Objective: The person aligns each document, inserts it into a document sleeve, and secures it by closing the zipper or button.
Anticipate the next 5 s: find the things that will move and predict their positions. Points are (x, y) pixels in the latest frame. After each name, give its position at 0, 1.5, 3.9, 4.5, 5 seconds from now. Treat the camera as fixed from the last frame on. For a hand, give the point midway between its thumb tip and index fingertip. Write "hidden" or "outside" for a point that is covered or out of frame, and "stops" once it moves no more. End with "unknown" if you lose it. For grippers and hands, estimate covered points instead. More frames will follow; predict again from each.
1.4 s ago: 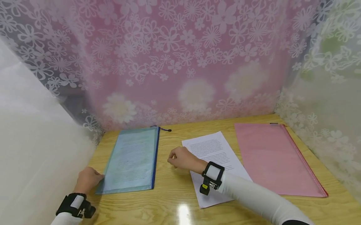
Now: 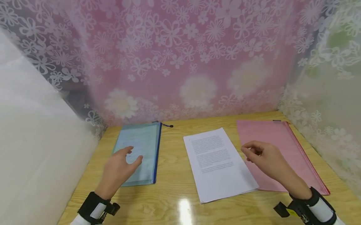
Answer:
pink document sleeve with red zipper: (276, 155) (276, 155) hidden hidden (273, 145)
left hand: (140, 153) (148, 154) (150, 160) stops
right hand: (243, 149) (285, 129) unknown

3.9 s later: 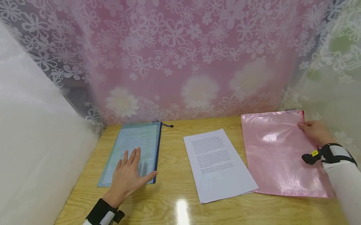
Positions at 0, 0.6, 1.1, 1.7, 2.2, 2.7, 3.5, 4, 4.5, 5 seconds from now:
pink document sleeve with red zipper: hidden hidden (273, 147) (263, 163) (247, 170) (246, 170) (254, 159) (266, 112) (250, 136) (238, 154)
left hand: (150, 160) (151, 159) (151, 160) (153, 161) (165, 174) (184, 189) (192, 199) (190, 198) (188, 198) (183, 183)

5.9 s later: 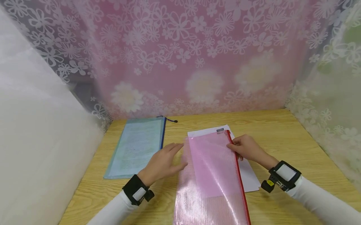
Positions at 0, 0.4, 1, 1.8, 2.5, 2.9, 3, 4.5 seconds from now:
pink document sleeve with red zipper: (210, 179) (198, 179) (191, 179) (189, 182) (189, 182) (188, 182) (188, 182) (186, 179)
left hand: (188, 153) (195, 143) (204, 129) (203, 136) (203, 137) (202, 137) (202, 138) (199, 130)
right hand: (232, 149) (219, 150) (209, 150) (204, 145) (206, 137) (206, 140) (206, 140) (208, 143)

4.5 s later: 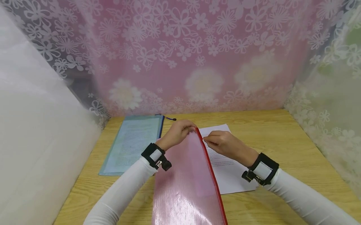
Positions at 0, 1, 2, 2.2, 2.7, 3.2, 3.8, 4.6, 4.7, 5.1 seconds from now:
pink document sleeve with red zipper: (185, 178) (183, 178) (181, 175) (181, 172) (178, 169) (174, 167) (170, 162) (169, 162) (170, 163) (172, 166)
left hand: (199, 129) (195, 128) (188, 123) (184, 121) (179, 119) (174, 116) (170, 110) (169, 114) (170, 115) (175, 117)
right hand: (208, 143) (207, 150) (207, 159) (207, 162) (210, 170) (216, 181) (216, 191) (211, 184) (210, 178) (206, 164)

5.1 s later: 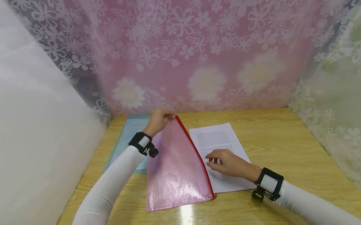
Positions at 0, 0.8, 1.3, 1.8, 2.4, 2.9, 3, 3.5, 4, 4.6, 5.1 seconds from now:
pink document sleeve with red zipper: (175, 164) (176, 165) (177, 167) (179, 167) (178, 166) (178, 167) (178, 166) (176, 166) (174, 163) (170, 165) (164, 157)
left hand: (178, 116) (184, 118) (187, 118) (187, 124) (195, 155) (196, 157) (196, 157) (189, 154) (176, 149) (174, 147) (169, 141)
right hand: (209, 162) (203, 157) (202, 159) (202, 157) (200, 156) (199, 157) (199, 157) (203, 156) (209, 155) (202, 155) (201, 153)

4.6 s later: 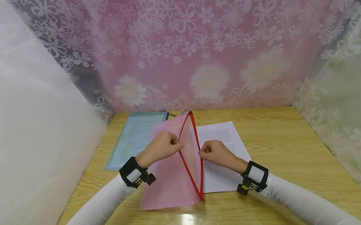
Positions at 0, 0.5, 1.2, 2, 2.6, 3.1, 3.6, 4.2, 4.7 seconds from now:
pink document sleeve with red zipper: (171, 164) (166, 156) (161, 157) stops
left hand: (176, 145) (170, 140) (171, 139) (163, 138) stops
right hand: (204, 155) (203, 152) (192, 155) (233, 146) (250, 164) (250, 165) (250, 164) (249, 164) (246, 158)

